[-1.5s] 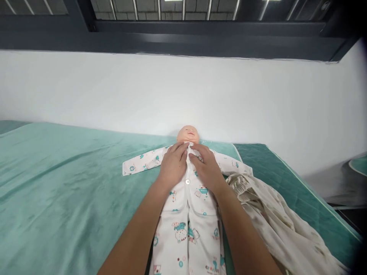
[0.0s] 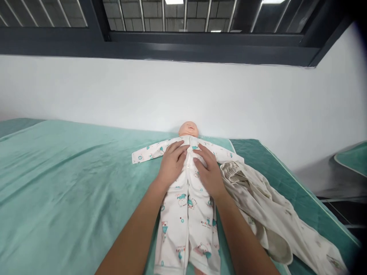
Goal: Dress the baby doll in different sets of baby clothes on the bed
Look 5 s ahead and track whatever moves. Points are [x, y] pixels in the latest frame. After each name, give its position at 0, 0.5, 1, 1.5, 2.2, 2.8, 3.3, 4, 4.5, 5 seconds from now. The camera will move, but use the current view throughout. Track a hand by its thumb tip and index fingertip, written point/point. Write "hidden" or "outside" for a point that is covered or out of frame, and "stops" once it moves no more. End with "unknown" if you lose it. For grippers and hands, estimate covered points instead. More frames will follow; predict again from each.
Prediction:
white baby shirt with teal print: [189, 162] [188, 162] [188, 162] [188, 162] [189, 161] [188, 163] [189, 163] [189, 164] [170, 159] [161, 164]
left hand: [185, 152]/[191, 147] [186, 152]/[188, 150] [187, 152]/[191, 149] [188, 152]/[190, 149] [186, 155]/[189, 157] [189, 166]/[189, 167] [188, 164]/[189, 167] [186, 162]/[184, 161] [169, 150]/[168, 152] [152, 155]/[156, 146]
right hand: [196, 159]/[192, 152] [193, 163]/[191, 153] [192, 165]/[189, 152] [193, 164]/[189, 152] [199, 161]/[197, 160] [191, 166]/[191, 166] [192, 166]/[192, 167] [199, 161]/[199, 163] [209, 158]/[210, 156] [232, 165]/[233, 161]

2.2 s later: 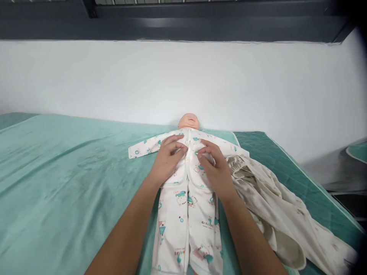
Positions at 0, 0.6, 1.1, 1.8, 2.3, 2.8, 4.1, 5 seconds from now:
white baby shirt with teal print: [189, 156] [188, 158] [188, 158] [189, 159] [168, 154] [159, 158] [159, 166] [160, 163]
left hand: [185, 150]/[189, 152] [188, 161]/[188, 162] [187, 159]/[188, 163] [185, 157]/[183, 156] [167, 144]/[165, 146] [149, 149]/[153, 140] [158, 142]/[161, 139] [153, 142]/[157, 137]
right hand: [200, 156]/[198, 155] [190, 161]/[191, 161] [192, 161]/[191, 162] [200, 156]/[199, 158] [210, 152]/[212, 150] [236, 159]/[237, 154] [162, 141]/[160, 139] [161, 143]/[159, 139]

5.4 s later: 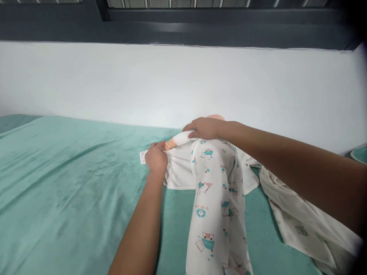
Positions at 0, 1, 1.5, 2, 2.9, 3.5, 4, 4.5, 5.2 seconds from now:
baby doll: [215, 164] [203, 166] [203, 166] [204, 166] [199, 164] [195, 164] [191, 164] [186, 162] [198, 166]
white baby shirt with teal print: [179, 167] [172, 170] [238, 170] [237, 169] [236, 168] [234, 166] [234, 167] [231, 164] [247, 167]
left hand: [159, 151]/[165, 142] [162, 150]/[162, 140] [171, 150]/[174, 138] [227, 147]/[227, 147] [227, 153]/[228, 149] [221, 151]/[225, 148] [222, 149]/[225, 145] [216, 141]/[220, 139] [232, 138]/[233, 134]
right hand: [190, 137]/[184, 135] [227, 144]/[228, 136] [235, 145]/[231, 143] [232, 145]/[231, 143] [234, 147]/[233, 145] [240, 149]/[236, 145] [244, 148]/[238, 146] [246, 149]/[240, 145] [241, 141]/[238, 135]

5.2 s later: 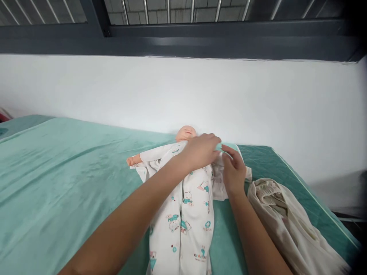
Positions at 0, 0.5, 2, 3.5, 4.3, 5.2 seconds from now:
white baby pants with teal print: [181, 218] [181, 218] [180, 238] [180, 253] [180, 253] [181, 249]
left hand: [215, 152]/[218, 147] [180, 156]/[183, 146] [187, 172]/[181, 170] [166, 187]/[164, 190] [165, 193]/[166, 189] [166, 191]/[168, 187]
right hand: [226, 155]/[224, 148] [194, 163]/[194, 148] [193, 171]/[196, 173] [204, 202]/[211, 199] [205, 201]/[212, 173] [205, 179]/[203, 162]

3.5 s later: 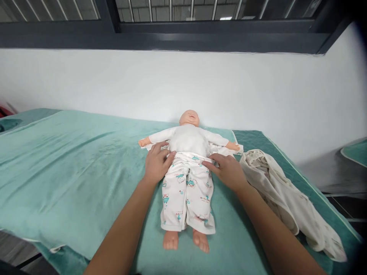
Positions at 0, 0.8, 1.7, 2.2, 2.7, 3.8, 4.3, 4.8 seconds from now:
left hand: [174, 153]/[172, 158] [173, 157]/[173, 157] [174, 156]/[175, 156] [174, 156]/[175, 156] [174, 156]/[175, 155] [168, 163]/[173, 155] [171, 164]/[174, 160] [164, 167]/[169, 164]
right hand: [204, 163]/[209, 163] [205, 162]/[210, 143] [204, 146]/[203, 137] [205, 144]/[201, 139] [207, 144]/[206, 139] [198, 167]/[201, 150] [194, 169]/[202, 167] [201, 166]/[204, 170]

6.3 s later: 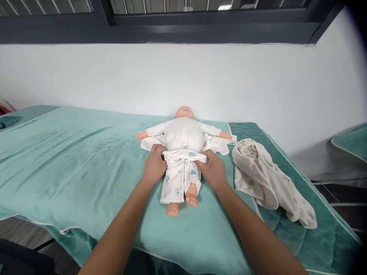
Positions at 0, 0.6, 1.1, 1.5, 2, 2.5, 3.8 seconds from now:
white baby pants with teal print: [182, 174] [182, 175] [184, 181] [185, 175] [183, 164] [183, 170] [164, 246]
left hand: [162, 160]/[167, 154] [163, 171]/[168, 165] [166, 174]/[169, 166] [165, 166]/[170, 156] [164, 164]/[170, 157] [162, 173]/[169, 164] unknown
right hand: [194, 159]/[200, 158] [192, 159]/[199, 154] [195, 169]/[204, 175] [194, 172]/[200, 162] [191, 158]/[197, 155] [189, 184]/[196, 178] unknown

